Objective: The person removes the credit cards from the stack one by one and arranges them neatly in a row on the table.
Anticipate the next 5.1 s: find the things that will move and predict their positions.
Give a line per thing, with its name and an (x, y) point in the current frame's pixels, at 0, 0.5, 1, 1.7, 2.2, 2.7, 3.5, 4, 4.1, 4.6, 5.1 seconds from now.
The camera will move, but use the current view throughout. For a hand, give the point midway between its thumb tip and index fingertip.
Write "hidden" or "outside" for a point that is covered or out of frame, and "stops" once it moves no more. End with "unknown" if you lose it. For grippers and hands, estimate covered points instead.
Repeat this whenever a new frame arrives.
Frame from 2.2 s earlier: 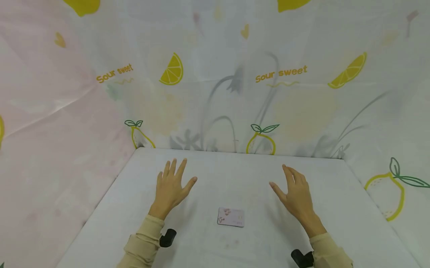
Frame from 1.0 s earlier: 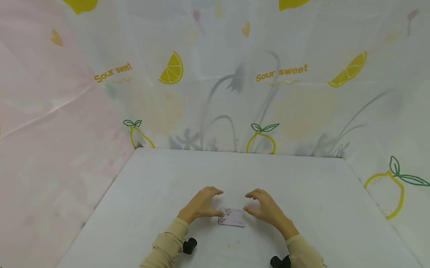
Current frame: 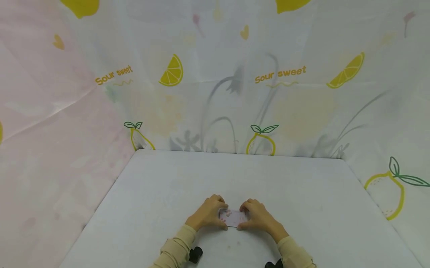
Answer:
pale pink floral card: (232, 217) (232, 218) (230, 215) (214, 192) (201, 185) (196, 186) stops
left hand: (224, 219) (224, 219) (223, 217) (205, 194) (194, 185) (188, 187) stops
right hand: (235, 221) (235, 220) (231, 217) (214, 195) (202, 187) (196, 188) (196, 189) (197, 189) (197, 189) (197, 189) (199, 185)

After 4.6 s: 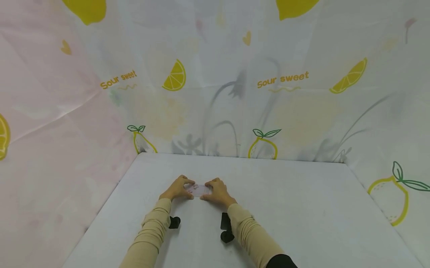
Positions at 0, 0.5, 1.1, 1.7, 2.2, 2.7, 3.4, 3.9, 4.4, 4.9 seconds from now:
black chip card: (227, 221) (227, 221) (227, 221) (227, 221) (227, 221) (227, 221) (227, 221) (227, 221) (240, 225) (239, 226)
left hand: (190, 191) (190, 188) (199, 190) (208, 198) (214, 203) (220, 212) (222, 217) (223, 220) stops
right hand: (199, 192) (202, 188) (214, 188) (223, 194) (232, 204) (237, 214) (240, 219) (238, 220) (237, 224) (237, 226)

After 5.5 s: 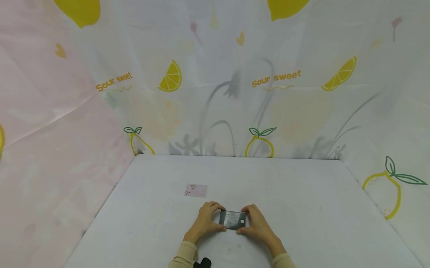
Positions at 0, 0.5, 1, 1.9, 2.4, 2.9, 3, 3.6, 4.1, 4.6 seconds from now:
black chip card: (232, 220) (232, 222) (233, 221) (229, 216) (228, 206) (227, 197) (226, 195) (224, 188) (222, 186) (220, 188)
left hand: (222, 221) (222, 221) (222, 222) (219, 217) (219, 208) (217, 199) (217, 197) (214, 190) (212, 187) (209, 189)
right hand: (235, 223) (235, 224) (235, 224) (232, 218) (231, 209) (230, 200) (230, 198) (227, 191) (225, 188) (221, 190)

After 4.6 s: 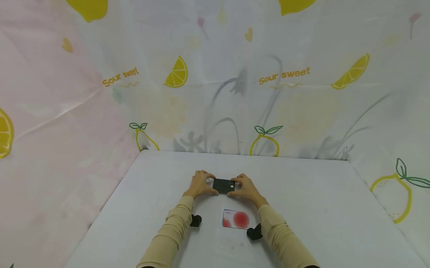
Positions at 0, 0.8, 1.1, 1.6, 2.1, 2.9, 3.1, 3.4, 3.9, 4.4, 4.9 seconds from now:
right hand: (226, 188) (223, 190) (223, 191) (226, 192) (227, 192) (224, 191) (226, 193) (226, 193) (227, 193) (231, 187) (236, 187)

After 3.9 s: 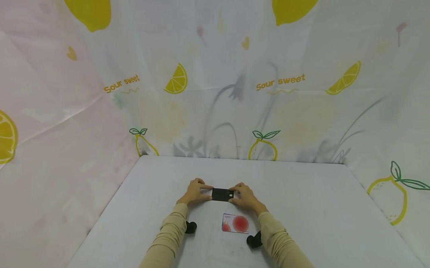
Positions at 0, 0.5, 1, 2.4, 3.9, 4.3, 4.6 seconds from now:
left hand: (208, 194) (207, 190) (211, 188) (220, 208) (219, 221) (221, 224) (222, 225)
right hand: (226, 196) (230, 191) (234, 190) (241, 203) (240, 221) (238, 225) (237, 227)

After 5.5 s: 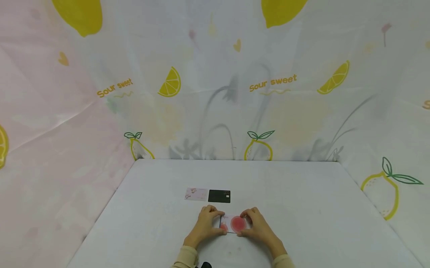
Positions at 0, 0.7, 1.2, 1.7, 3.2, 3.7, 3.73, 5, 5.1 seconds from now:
white card with red circles: (233, 224) (233, 223) (233, 223) (234, 222) (241, 208) (244, 202) (244, 202) (244, 190) (244, 190)
left hand: (222, 225) (222, 224) (222, 225) (222, 224) (229, 210) (232, 203) (233, 203) (234, 190) (233, 191)
right hand: (235, 227) (235, 225) (234, 225) (236, 224) (243, 211) (247, 205) (247, 205) (247, 192) (247, 192)

